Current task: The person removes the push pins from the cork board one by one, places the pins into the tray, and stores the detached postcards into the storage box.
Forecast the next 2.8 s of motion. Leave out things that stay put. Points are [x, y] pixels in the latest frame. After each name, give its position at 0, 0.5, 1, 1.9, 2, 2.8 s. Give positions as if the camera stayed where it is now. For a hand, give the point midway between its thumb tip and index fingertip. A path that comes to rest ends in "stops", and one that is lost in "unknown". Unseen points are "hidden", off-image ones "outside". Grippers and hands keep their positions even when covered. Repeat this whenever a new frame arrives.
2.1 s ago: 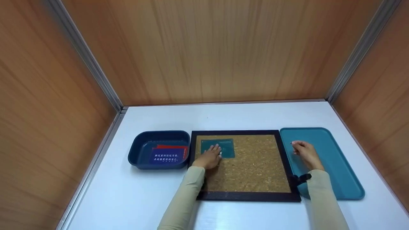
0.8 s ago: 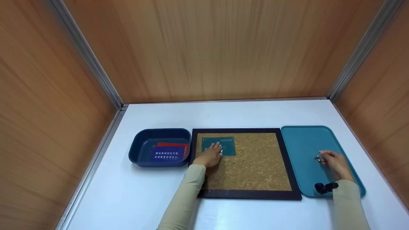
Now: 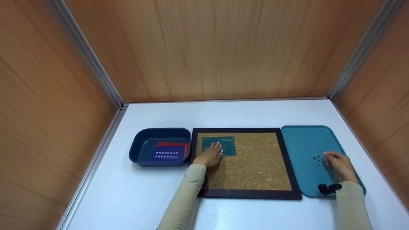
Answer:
right hand: [320, 154] [319, 152] [314, 148] [294, 139] [292, 138] [267, 133]

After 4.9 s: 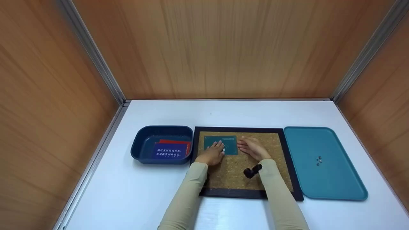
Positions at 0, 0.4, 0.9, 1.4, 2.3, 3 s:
right hand: [238, 139] [237, 139] [236, 140] [234, 143] [233, 147] unknown

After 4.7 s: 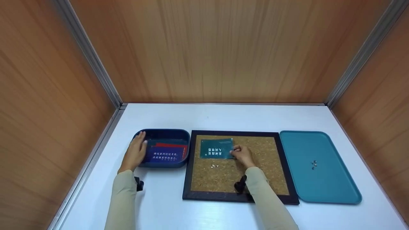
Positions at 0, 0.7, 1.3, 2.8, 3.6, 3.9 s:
green postcard: [217, 148] [217, 149] [217, 149] [216, 144] [207, 139] hidden
left hand: [143, 137] [132, 141] [129, 144] stops
right hand: [229, 152] [229, 151] [229, 151] [229, 147] [220, 143] unknown

